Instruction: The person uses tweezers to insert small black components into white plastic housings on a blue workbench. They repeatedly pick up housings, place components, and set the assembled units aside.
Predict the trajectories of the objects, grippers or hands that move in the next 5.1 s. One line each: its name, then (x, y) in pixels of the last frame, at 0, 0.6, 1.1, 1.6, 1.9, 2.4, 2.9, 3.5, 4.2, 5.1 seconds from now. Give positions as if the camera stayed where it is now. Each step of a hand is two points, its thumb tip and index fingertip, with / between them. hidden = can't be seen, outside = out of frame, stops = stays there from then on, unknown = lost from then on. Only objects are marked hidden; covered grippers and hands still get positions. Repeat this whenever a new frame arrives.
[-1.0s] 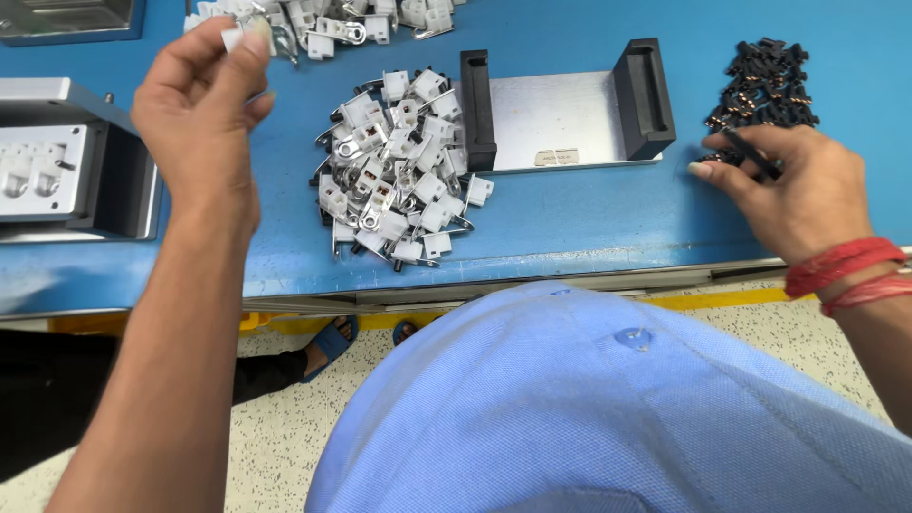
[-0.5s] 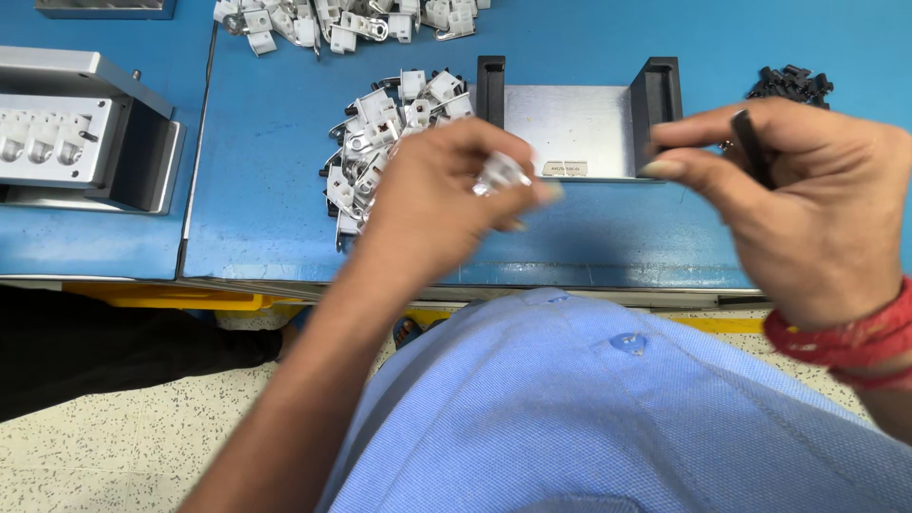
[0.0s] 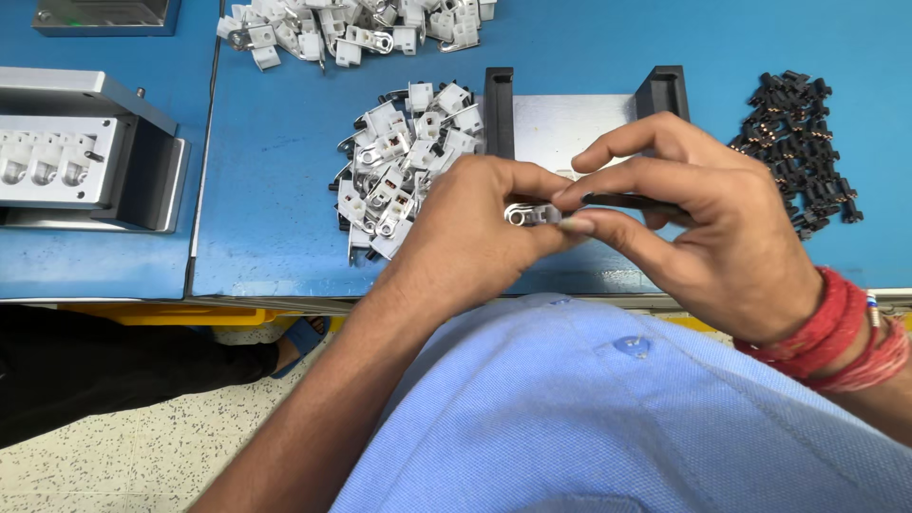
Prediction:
black tweezers: (630, 202) (633, 207) (657, 168) (643, 147) (702, 168) (833, 203) (836, 256) (740, 244) (637, 274) (622, 113)
white plastic housing with metal lug: (533, 215) (521, 200) (513, 199) (398, 111) (383, 119) stops
small black component: hidden hidden hidden hidden hidden hidden (779, 236) (680, 239) hidden (518, 134)
left hand: (574, 234)/(563, 209) (546, 219)/(550, 184) (539, 223)/(531, 192) (426, 118)/(406, 65) (401, 102)/(368, 68) (394, 99)/(359, 56) (361, 86)/(322, 34) (309, 55)/outside (292, 76)/(259, 11) (395, 115)/(396, 55)
right hand: (583, 224)/(569, 196) (596, 233)/(572, 205) (627, 183)/(631, 160) (610, 153)/(618, 129) (674, 172)/(681, 159) (773, 224)/(767, 222) (782, 255)/(807, 248) (688, 250)/(710, 238) (590, 285)/(600, 279) (555, 146)/(570, 126)

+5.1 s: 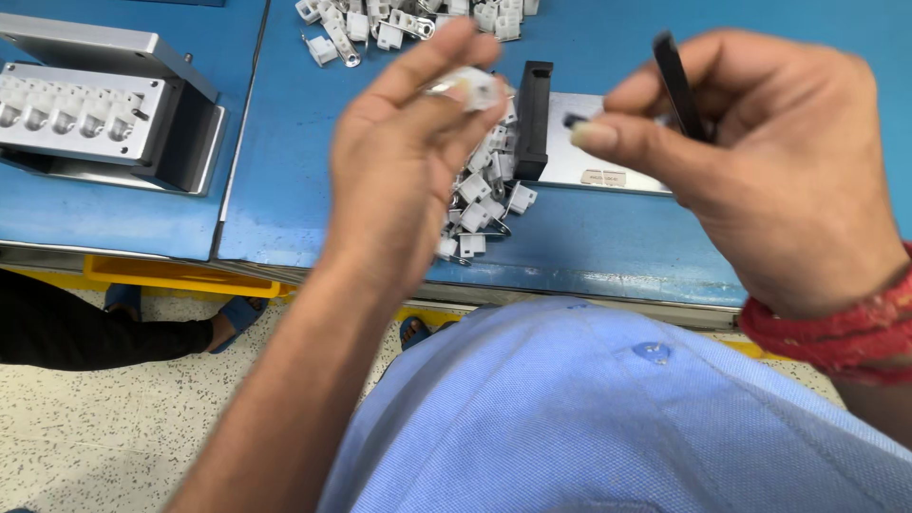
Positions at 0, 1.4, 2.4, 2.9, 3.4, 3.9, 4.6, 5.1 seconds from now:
black tweezers: (687, 108) (807, 143) (791, 240) (708, 154) (700, 163) (722, 182) (745, 186) (843, 216)
white plastic housing with metal lug: (467, 90) (529, 90) (509, 103) stops
white plastic housing with metal lug: (322, 50) (322, 50) (320, 74) (569, 151) (612, 185) (621, 186) (544, 199) (471, 100)
small black component: hidden hidden (731, 231) (588, 148) (620, 160) hidden hidden hidden
left hand: (447, 96)/(452, 37) (523, 100)/(522, 65) (356, 72)/(320, 60) (618, 161)/(565, 125) (609, 195)/(624, 146) (620, 202)/(646, 160) (559, 208)/(567, 172) (472, 117)/(451, 75)
right hand: (612, 137)/(629, 119) (765, 142)/(791, 125) (737, 243)/(741, 228) (631, 154)/(623, 144) (626, 181)/(626, 175) (650, 205)/(659, 197) (703, 197)/(711, 173) (817, 197)/(793, 196)

